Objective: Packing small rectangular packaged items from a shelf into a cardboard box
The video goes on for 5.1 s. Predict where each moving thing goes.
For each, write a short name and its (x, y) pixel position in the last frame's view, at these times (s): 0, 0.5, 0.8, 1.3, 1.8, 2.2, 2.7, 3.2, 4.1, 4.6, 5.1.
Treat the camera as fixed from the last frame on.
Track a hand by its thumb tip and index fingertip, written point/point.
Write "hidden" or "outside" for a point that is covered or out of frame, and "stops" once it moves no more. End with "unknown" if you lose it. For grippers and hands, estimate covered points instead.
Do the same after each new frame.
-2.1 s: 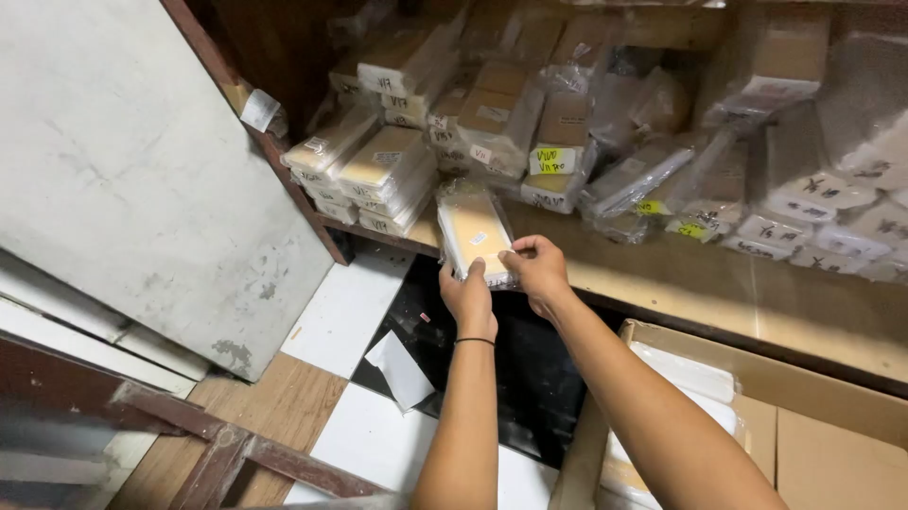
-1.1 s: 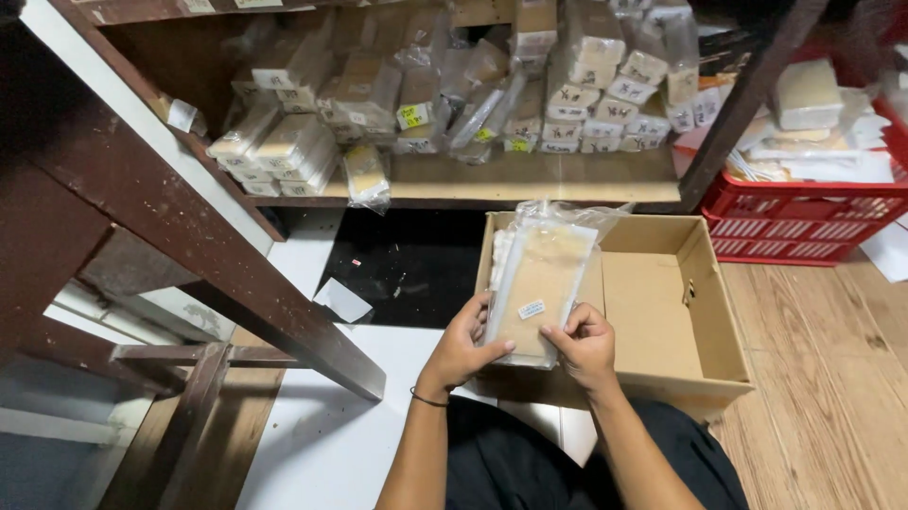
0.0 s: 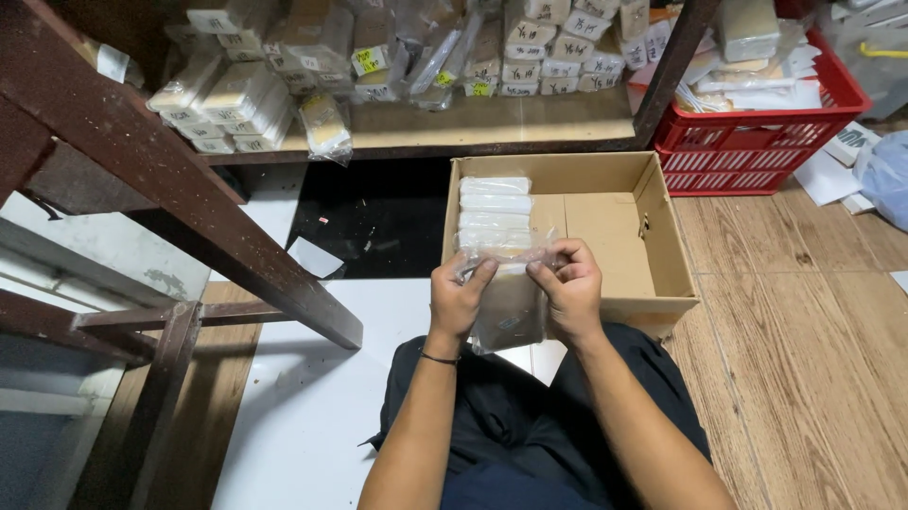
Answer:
tan bagged pack with small white sticker: (508, 300) (502, 310) (496, 325) (506, 335) (512, 328) (487, 275) (502, 260) (498, 274) (491, 281) (490, 280) (500, 282)
left hand: (500, 262)/(496, 269) (479, 255)/(487, 288) (459, 251)/(471, 278) (459, 284)/(483, 269) (495, 304)/(486, 282) (461, 262)/(452, 251) (472, 272)/(468, 242) (470, 282)/(476, 262) (476, 286)/(471, 282) (466, 276)/(468, 280) (468, 275)/(469, 283)
right hand: (527, 263)/(552, 252) (527, 250)/(554, 241) (498, 297)/(512, 264) (499, 293)/(516, 251) (496, 270)/(509, 234) (522, 276)/(524, 244) (528, 263)/(526, 234) (522, 281)/(520, 261) (512, 291)/(508, 282) (510, 284)/(505, 277) (521, 299)/(526, 286)

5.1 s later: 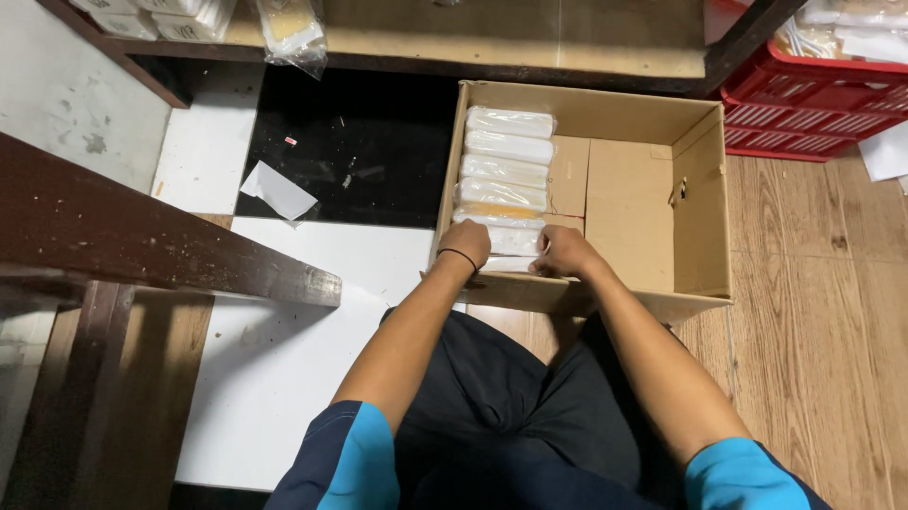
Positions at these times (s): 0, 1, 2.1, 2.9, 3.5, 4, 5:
tan bagged pack with small white sticker: (511, 248) (496, 241) (494, 241) (490, 246) (483, 225) stops
left hand: (474, 238)/(474, 246) (478, 263)/(473, 261) (479, 268)/(471, 272) (478, 274)/(470, 279) (457, 171)/(448, 153) outside outside
right hand: (533, 272)/(541, 255) (527, 254)/(537, 245) (526, 262)/(536, 256) (524, 269)/(533, 261) (504, 199)/(507, 189) outside outside

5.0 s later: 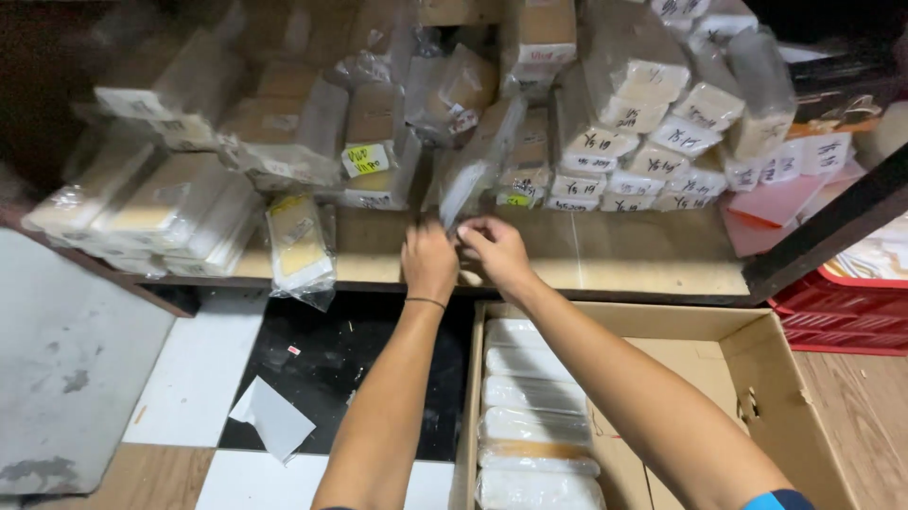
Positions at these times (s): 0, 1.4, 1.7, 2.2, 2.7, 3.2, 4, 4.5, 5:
grey-white bagged pack with red-lettered label: (468, 177) outside outside outside outside outside outside outside outside
left hand: (460, 233)/(436, 230) outside outside outside outside outside outside outside outside
right hand: (460, 232)/(460, 226) outside outside outside outside outside outside outside outside

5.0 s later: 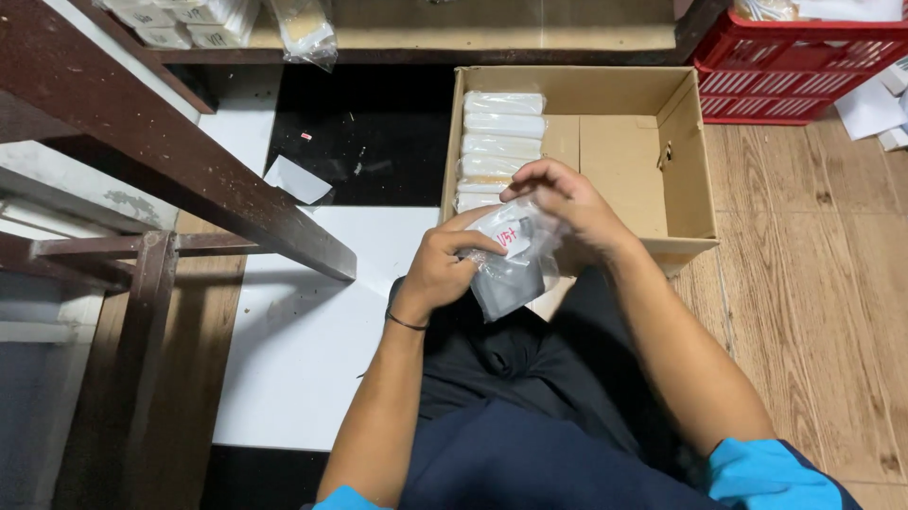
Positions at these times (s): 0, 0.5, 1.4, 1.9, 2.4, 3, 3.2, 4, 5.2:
grey-white bagged pack with red-lettered label: (511, 259) (530, 250) (517, 198) (513, 218) (507, 223) stops
left hand: (469, 265)/(507, 250) (488, 241)/(493, 239) (486, 200)/(488, 172) (480, 209)/(491, 189) (487, 200)/(485, 199) (480, 212)/(475, 213) (502, 212)/(482, 221) (505, 212)/(482, 222) (491, 223)/(473, 236)
right hand: (537, 191)/(517, 174) (516, 224)/(515, 182) (564, 196)/(562, 170) (545, 206)/(541, 198) (539, 220)/(538, 202) (538, 210)/(543, 200) (537, 212)/(541, 202) (538, 216)/(544, 202) (530, 213)/(540, 208)

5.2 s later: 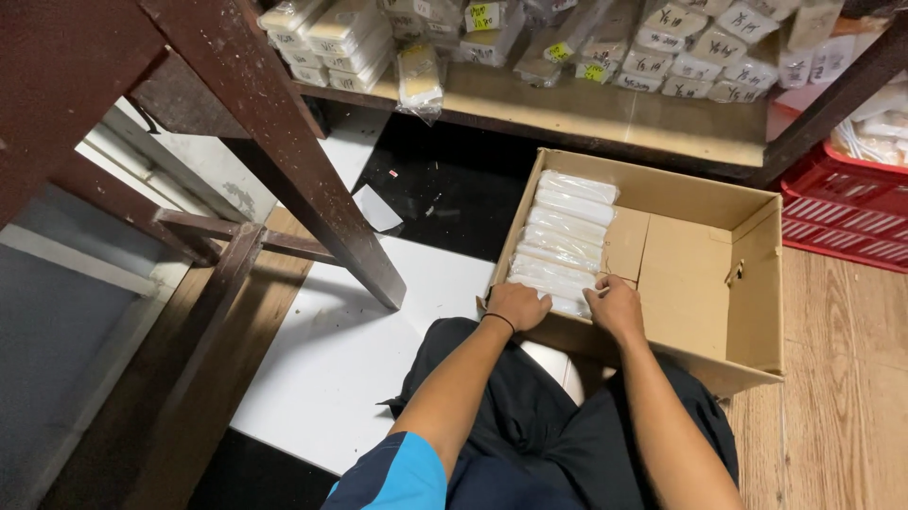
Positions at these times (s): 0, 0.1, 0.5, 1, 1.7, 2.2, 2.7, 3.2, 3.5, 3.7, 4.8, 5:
grey-white bagged pack with red-lettered label: (559, 299) (560, 298) (560, 299) (562, 298) (535, 285) stops
tan bagged pack with yellow header: (418, 78) (418, 78) (418, 78) (418, 78) (418, 78) (418, 78) (420, 57) (436, 74) (460, 64) (489, 82) (564, 256) (568, 255)
left hand: (551, 295)/(529, 302) (551, 295)/(530, 303) (551, 294)/(530, 301) (552, 294)/(529, 302) (507, 216)/(505, 219) (391, 68)/(381, 77) (407, 78)/(397, 87) (438, 76)/(425, 91) (462, 72)/(449, 79) (495, 101)/(478, 98) (573, 267)/(546, 247) (524, 250)/(540, 240)
right hand: (588, 294)/(599, 292) (588, 295)/(599, 292) (588, 294)/(598, 294) (587, 292)/(597, 293) (538, 222)/(543, 217) (439, 71)/(445, 64) (441, 67)/(450, 65) (458, 93)/(468, 88) (484, 82)/(495, 89) (522, 104)/(529, 104) (584, 289)/(604, 269) (586, 286)/(609, 267)

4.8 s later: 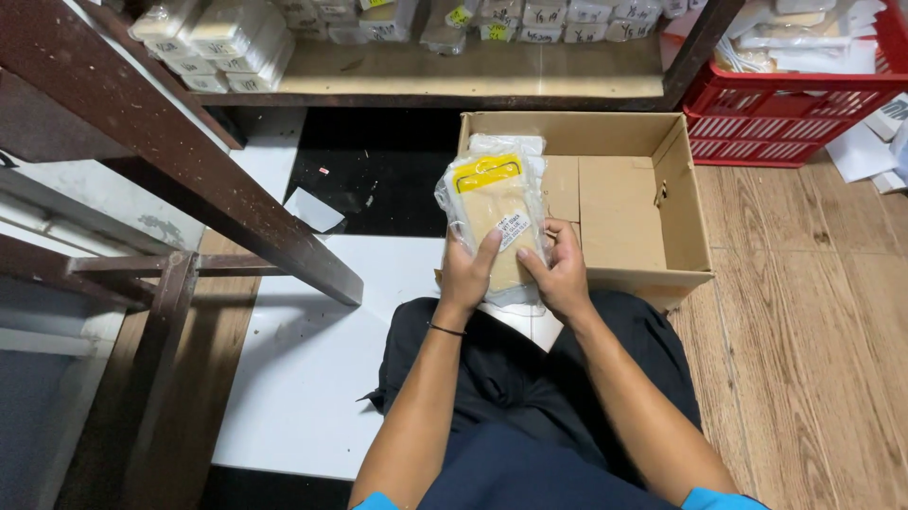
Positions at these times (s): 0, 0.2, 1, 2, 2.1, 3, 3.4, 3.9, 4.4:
tan bagged pack with yellow header: (495, 222) (499, 221) (506, 214) (475, 243) (479, 246) (521, 249) (556, 230) (607, 245) (602, 258)
left hand: (504, 232)/(478, 217) (454, 225)/(470, 212) (486, 236)/(449, 207) (488, 271)/(475, 231) (491, 275)/(483, 235) (473, 241)/(471, 218) (517, 245)/(504, 196) (569, 240)/(579, 211) (570, 248)/(578, 225)
right hand: (520, 251)/(537, 227) (522, 247)/(540, 224) (526, 240)/(551, 222) (539, 272)/(530, 261) (548, 263)/(535, 257) (573, 257)/(585, 231) (613, 233)/(618, 200) (656, 243)/(655, 226) (643, 256)/(641, 243)

